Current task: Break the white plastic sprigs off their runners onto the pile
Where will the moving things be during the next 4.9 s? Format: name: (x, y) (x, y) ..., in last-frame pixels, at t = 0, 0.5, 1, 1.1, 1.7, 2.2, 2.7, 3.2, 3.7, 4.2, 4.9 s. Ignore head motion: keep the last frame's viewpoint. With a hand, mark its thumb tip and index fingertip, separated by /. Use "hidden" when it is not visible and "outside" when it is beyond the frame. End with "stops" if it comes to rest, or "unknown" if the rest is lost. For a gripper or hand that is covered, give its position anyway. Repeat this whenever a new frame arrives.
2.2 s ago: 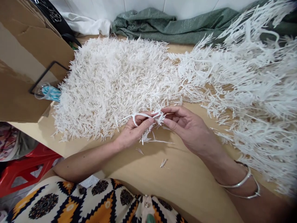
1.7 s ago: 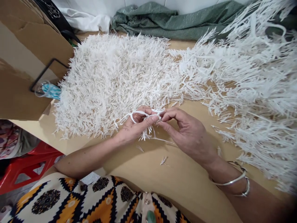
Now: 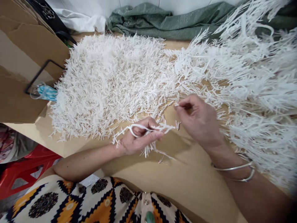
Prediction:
white plastic runner with few sprigs: (148, 129) (141, 115) (140, 116) (141, 117) (143, 121) (144, 118) (147, 118) (140, 114) (141, 114) (135, 111) (140, 120)
left hand: (164, 131)/(156, 132) (151, 113)/(148, 113) (155, 115)/(151, 117) (155, 113)/(151, 117) (160, 121)/(154, 119) (160, 117)/(153, 117) (164, 123)/(159, 122) (152, 110)/(147, 110) (154, 112)/(147, 113) (146, 103)/(142, 108) (137, 110)/(153, 105)
right hand: (175, 107)/(178, 110) (166, 111)/(162, 105) (155, 122)/(155, 126) (155, 122)/(154, 126) (173, 105)/(169, 102) (159, 116)/(159, 113) (169, 109)/(168, 113) (156, 122)/(156, 115) (155, 124)/(158, 130) (149, 146)/(150, 150) (146, 137)/(149, 129)

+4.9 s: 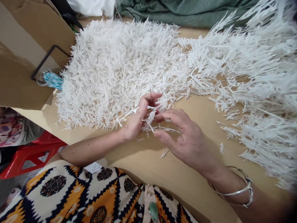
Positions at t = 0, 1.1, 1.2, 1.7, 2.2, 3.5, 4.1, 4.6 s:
white plastic runner with few sprigs: (147, 113) (150, 108) (149, 108) (149, 110) (150, 108) (147, 118) (148, 121) (146, 111)
left hand: (146, 101)/(161, 98) (166, 113)/(161, 110) (166, 113)/(162, 111) (167, 118)/(165, 118) (166, 112)/(161, 113) (169, 118)/(160, 118) (168, 125)/(160, 123) (163, 113)/(155, 114)
right hand: (153, 130)/(156, 122) (168, 112)/(167, 110) (172, 110)/(169, 111) (199, 95)/(192, 93) (171, 112)/(167, 111) (172, 109)/(176, 118) (203, 87)/(196, 102) (171, 113)/(173, 119)

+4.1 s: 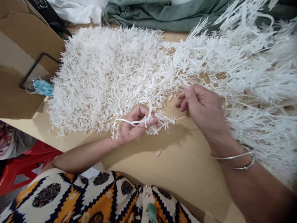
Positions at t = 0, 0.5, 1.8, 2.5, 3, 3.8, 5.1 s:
white plastic runner with few sprigs: (138, 121) (137, 112) (138, 116) (147, 111) (148, 106) (142, 106) (144, 105)
left hand: (157, 124)/(150, 122) (151, 113)/(145, 114) (153, 118)/(151, 117) (135, 103)/(156, 97) (156, 114)/(154, 112) (155, 111)/(154, 111) (152, 111)/(153, 112)
right hand: (186, 86)/(182, 100) (160, 112)/(163, 118) (179, 94)/(172, 97) (153, 114)/(151, 106) (162, 106)/(162, 107) (154, 113)/(159, 115) (177, 94)/(174, 100)

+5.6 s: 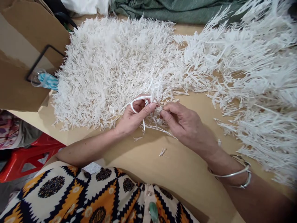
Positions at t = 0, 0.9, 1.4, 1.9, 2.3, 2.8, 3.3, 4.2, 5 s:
white plastic runner with few sprigs: (146, 100) (148, 106) (150, 62) (263, 129) (211, 126) (161, 191) hidden hidden hidden
left hand: (157, 105)/(157, 106) (132, 83)/(154, 87) (117, 36)/(172, 22) unknown
right hand: (160, 113)/(165, 121) (184, 94)/(176, 94) (160, 134)/(161, 104) (231, 84)/(209, 85) (234, 79)/(225, 80) (241, 79)/(205, 84) (192, 98)/(182, 97) (188, 93)/(192, 80) (198, 91)/(192, 85)

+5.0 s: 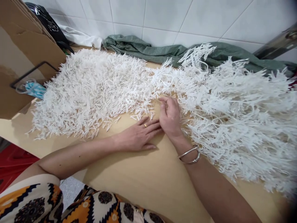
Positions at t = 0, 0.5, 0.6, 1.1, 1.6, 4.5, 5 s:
left hand: (158, 148)/(163, 129) (149, 122)/(145, 103) (147, 120)/(145, 104) (154, 131)/(158, 120) (177, 125)/(177, 105) (153, 63)/(152, 47) (146, 51)/(153, 68)
right hand: (162, 105)/(158, 101) (158, 106)/(164, 96) (154, 106)/(160, 96) (184, 97)/(183, 86) (185, 95)/(187, 82) unknown

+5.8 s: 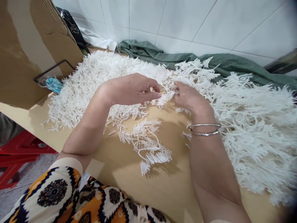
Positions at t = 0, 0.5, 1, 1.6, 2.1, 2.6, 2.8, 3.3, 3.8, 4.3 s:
white plastic runner full of sprigs: (148, 146) (148, 146) (154, 139) (156, 137) (153, 135) (154, 135) (154, 136) (158, 151) (157, 135) (155, 139)
left hand: (147, 78)/(153, 82) (152, 128)/(150, 122) (152, 117)/(147, 117) (155, 124)/(151, 113) (153, 120)/(147, 114) (150, 120)/(148, 119) (152, 121)/(149, 120) (155, 130)/(156, 128) (154, 118)/(149, 118) (153, 123)/(148, 126)
right hand: (174, 94)/(174, 82) (167, 107)/(160, 105) (152, 119)/(153, 108) (155, 116)/(157, 107) (152, 118)/(155, 117) (160, 113)/(161, 115) (160, 113)/(162, 115) (172, 107)/(175, 110) (156, 115)/(156, 113) (158, 115)/(160, 116)

